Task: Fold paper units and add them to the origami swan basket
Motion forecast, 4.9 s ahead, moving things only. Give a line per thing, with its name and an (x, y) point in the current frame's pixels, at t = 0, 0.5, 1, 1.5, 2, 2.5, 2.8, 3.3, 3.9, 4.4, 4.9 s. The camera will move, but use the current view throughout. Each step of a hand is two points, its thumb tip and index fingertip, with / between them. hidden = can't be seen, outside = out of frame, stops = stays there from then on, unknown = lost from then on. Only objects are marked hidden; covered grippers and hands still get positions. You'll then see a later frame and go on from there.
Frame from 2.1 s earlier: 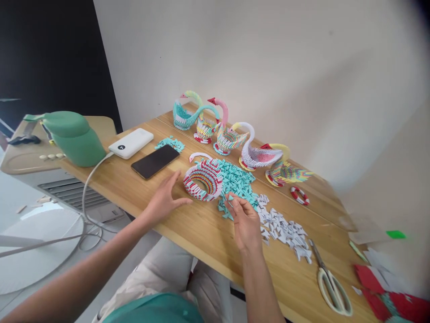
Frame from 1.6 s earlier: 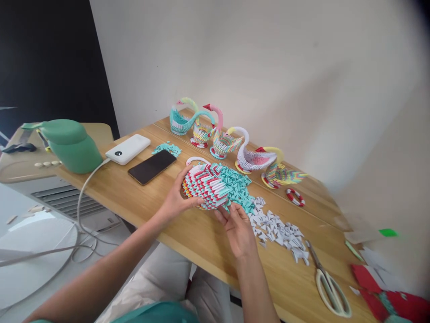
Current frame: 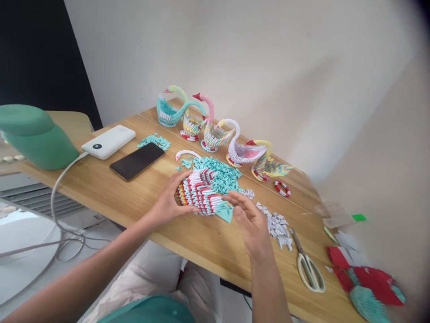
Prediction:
teal paper sheet: hidden hidden hidden hidden hidden (226, 210) (226, 210) (227, 208) (238, 218) (239, 234) (242, 238)
left hand: (200, 209)/(193, 172) (198, 206)/(188, 169) (197, 203)/(186, 170) (197, 204)/(186, 169) (193, 215)/(198, 194) (202, 223)/(205, 212) (203, 211)/(202, 209) (219, 277)/(232, 270) (229, 241)/(228, 243) (235, 228)/(224, 236) (236, 237)/(232, 236)
right hand: (231, 205)/(228, 193) (218, 199)/(216, 201) (213, 199)/(212, 199) (209, 198)/(211, 198) (192, 209)/(195, 203) (248, 229)/(243, 227) (230, 222)/(226, 220) (228, 217)/(226, 223) (245, 221)/(241, 224) (254, 236)/(246, 232) (244, 244)/(241, 247)

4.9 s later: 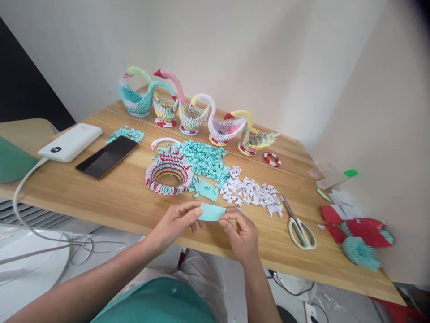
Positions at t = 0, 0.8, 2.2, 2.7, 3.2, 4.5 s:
left hand: (207, 213)/(209, 213) (206, 217)/(202, 219) (213, 215)/(207, 222) (207, 205)/(202, 214) (210, 210)/(204, 223) (208, 217)/(207, 225)
right hand: (221, 218)/(219, 222) (218, 217)/(215, 212) (215, 215)/(213, 212) (220, 214)/(222, 204) (225, 220)/(220, 209) (213, 217)/(213, 223)

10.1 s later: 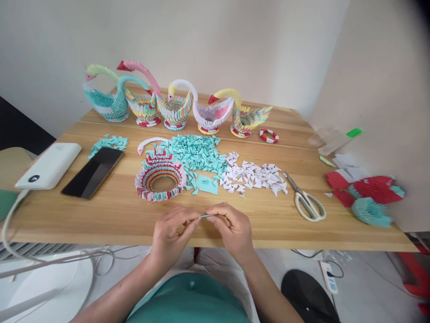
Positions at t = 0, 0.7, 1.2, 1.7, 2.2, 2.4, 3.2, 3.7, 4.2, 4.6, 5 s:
left hand: (197, 219)/(201, 223) (200, 218)/(203, 223) (203, 213)/(203, 217) (204, 213)/(206, 210) (202, 214)/(202, 227) (202, 213)/(202, 227) (208, 214)/(205, 222) (210, 213)/(206, 217) (209, 211)/(208, 217) stops
right hand: (209, 214)/(206, 215) (209, 213)/(206, 216) (216, 214)/(210, 209) (217, 216)/(206, 220) (217, 217)/(209, 219) (214, 214)/(212, 217) (212, 213)/(214, 202) (216, 208)/(214, 210) (218, 210)/(213, 212) (220, 217)/(206, 218) (219, 218)/(207, 221)

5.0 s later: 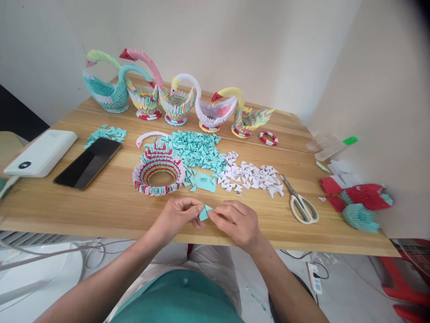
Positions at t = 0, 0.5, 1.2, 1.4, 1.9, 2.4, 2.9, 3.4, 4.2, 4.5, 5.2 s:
teal paper sheet: (204, 213) (204, 213) (205, 209) (203, 209) (203, 209) (202, 208) (204, 205) (206, 202) (206, 204) (205, 204) (208, 210)
left hand: (208, 206)/(205, 214) (209, 205)/(204, 212) (206, 205)/(207, 209) (205, 205)/(205, 209) (203, 205)/(205, 208) (202, 205)/(205, 208) (200, 201)/(201, 207) (200, 204)/(200, 211) (204, 208)/(202, 214) stops
right hand: (216, 216)/(205, 218) (215, 215)/(205, 218) (207, 203)/(208, 205) (206, 203)/(207, 206) (205, 203)/(206, 205) (206, 205)/(206, 208) (209, 202)/(205, 199) (209, 204)/(209, 211) (208, 199)/(209, 208) stops

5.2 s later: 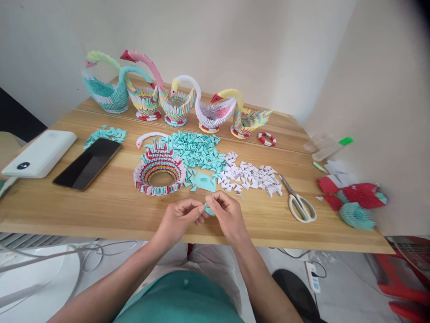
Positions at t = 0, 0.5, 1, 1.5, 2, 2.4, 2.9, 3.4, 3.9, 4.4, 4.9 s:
teal paper sheet: (209, 209) (208, 201) (208, 203) (205, 202) (205, 202) (206, 200) (205, 201) (208, 203) (209, 204) (210, 210) (207, 210)
right hand: (207, 197)/(209, 207) (209, 206)/(209, 209) (217, 208)/(209, 210) (211, 205)/(211, 210) (209, 201)/(212, 207) (210, 201)/(212, 201) (209, 203)/(206, 194) (210, 198)/(209, 207) (215, 203)/(210, 205) (218, 209)/(210, 204) (212, 208)/(212, 217)

